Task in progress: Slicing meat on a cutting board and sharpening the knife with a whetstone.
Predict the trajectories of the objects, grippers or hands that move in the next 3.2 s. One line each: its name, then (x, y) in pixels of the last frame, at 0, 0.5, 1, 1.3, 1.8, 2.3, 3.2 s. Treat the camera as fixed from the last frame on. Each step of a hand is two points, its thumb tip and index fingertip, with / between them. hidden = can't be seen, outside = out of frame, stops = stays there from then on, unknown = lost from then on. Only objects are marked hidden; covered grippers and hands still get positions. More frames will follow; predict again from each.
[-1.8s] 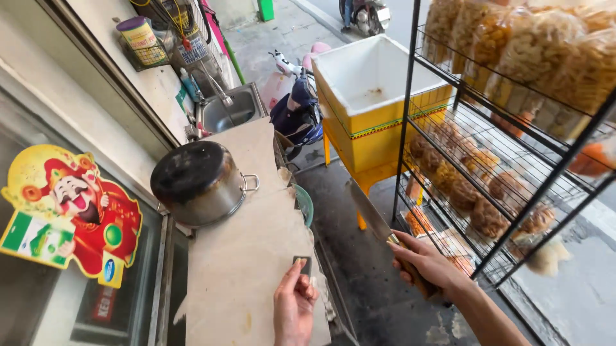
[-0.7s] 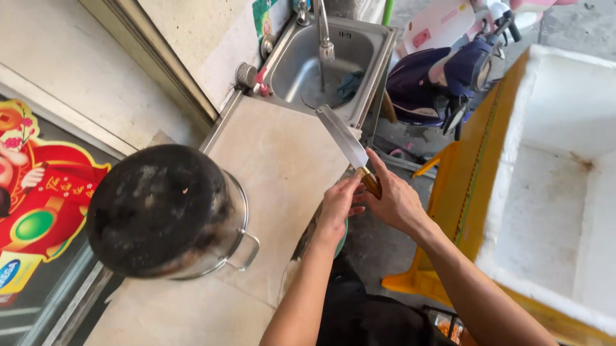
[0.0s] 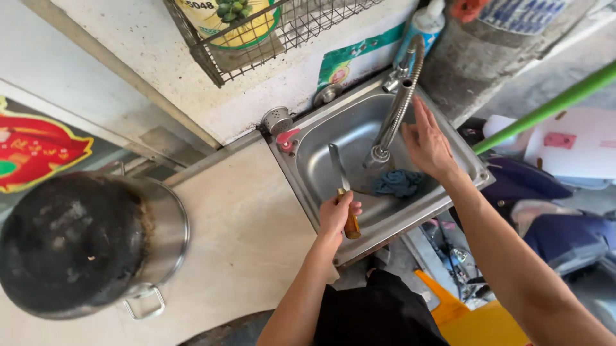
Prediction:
kitchen knife with wooden handle: (344, 187) (345, 182) (348, 161) (347, 160) (353, 182) (351, 176) (345, 184)
flexible metal faucet sprayer: (387, 139) (387, 139) (380, 144) (378, 147) (384, 141) (383, 141) (375, 146)
left hand: (350, 194)/(350, 201) (352, 193)/(354, 197) (371, 166)/(355, 158) (355, 143)/(354, 150) (366, 199)/(351, 200) (354, 204)/(343, 205) (345, 157)/(348, 160)
right hand: (402, 128)/(412, 99) (372, 96)/(367, 80) (372, 165)/(382, 159) (363, 156)/(366, 149) (373, 148)/(373, 140) (370, 151)/(372, 141) (365, 155)/(364, 146)

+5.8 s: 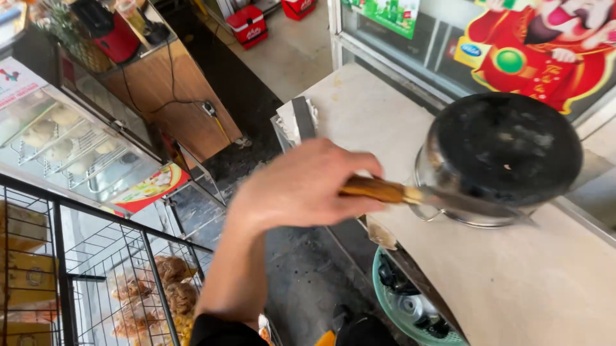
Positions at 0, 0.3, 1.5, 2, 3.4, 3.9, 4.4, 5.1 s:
kitchen knife with wooden handle: (428, 198) (258, 104) (258, 60) (304, 52) (294, 132) (282, 116) (280, 121) (264, 88)
left hand: (381, 208)/(372, 194) (243, 110)/(234, 99) (241, 52)/(245, 58) (288, 42)/(293, 50) (271, 105)/(273, 120) (285, 92)/(290, 113) (282, 106)/(284, 127) (266, 54)/(268, 76)

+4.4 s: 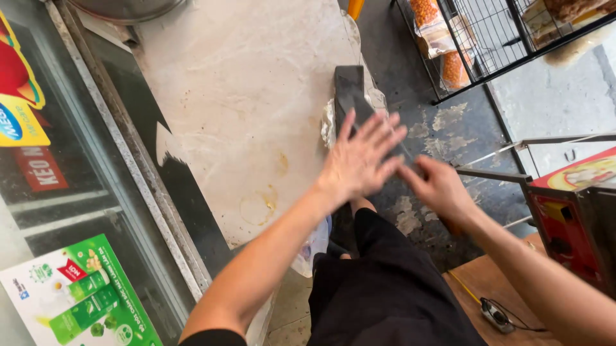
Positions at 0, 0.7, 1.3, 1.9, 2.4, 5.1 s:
kitchen knife with wooden handle: (402, 152) (424, 240) (358, 26) (419, 237) (356, 29) outside
left hand: (399, 156)/(399, 122) (424, 284)/(421, 234) (358, 25)/outside (424, 252)/(412, 201) (355, 36)/(338, 2) outside
right hand: (398, 168)/(410, 180) (450, 266)/(435, 244) (365, 52)/(367, 46) (431, 254)/(434, 256) (374, 62)/(367, 43) outside

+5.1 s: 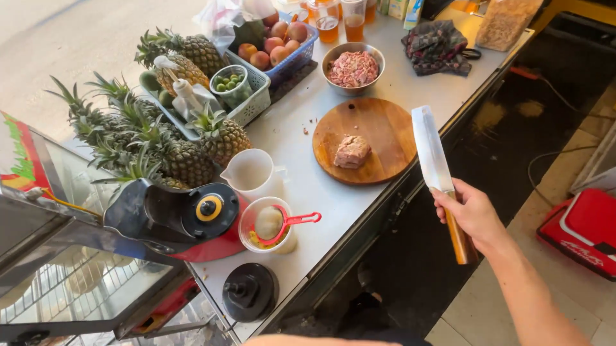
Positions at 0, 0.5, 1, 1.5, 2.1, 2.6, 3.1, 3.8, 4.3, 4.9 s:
kitchen knife with wooden handle: (439, 178) (450, 117) (442, 79) (435, 70) (429, 69) (434, 68) (404, 113) (400, 118) (400, 112) (388, 122)
chunk of raw meat: (352, 151) (352, 151) (352, 151) (352, 151) (352, 151) (352, 151) (354, 152) (365, 140) (365, 130) (365, 132)
left hand: outside (299, 131)/(294, 131) (298, 135)/(299, 137) (313, 130)/(313, 128) (357, 130)/(356, 132) (360, 69)/(358, 68) (368, 145)/(349, 161) (370, 131)/(356, 139) (365, 125)/(359, 121) (366, 124)/(360, 126)
right hand: (435, 193)/(437, 183) (453, 131)/(450, 133) (453, 90)/(449, 92) (447, 80)/(439, 80) (441, 81)/(435, 81) (445, 78)/(441, 81) (430, 115)/(413, 117) (423, 132)/(407, 122) (413, 121)/(398, 114) (416, 128)/(401, 131)

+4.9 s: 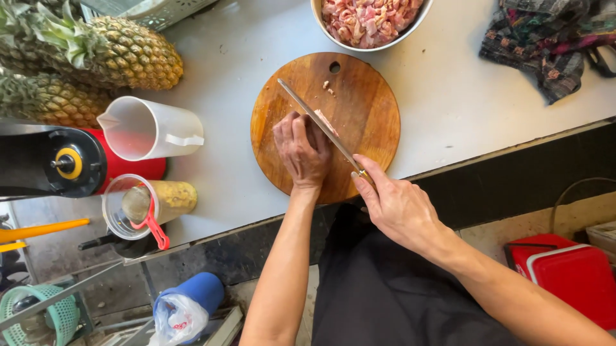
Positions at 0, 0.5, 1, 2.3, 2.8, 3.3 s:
kitchen knife with wooden handle: (339, 144) (331, 148) (335, 147) (354, 168) (340, 148) (330, 132)
right hand: (359, 181)/(353, 160) (349, 188)/(346, 165) (359, 195)/(354, 171) (374, 213)/(371, 191) (359, 186)/(355, 169) (349, 171)/(343, 154)

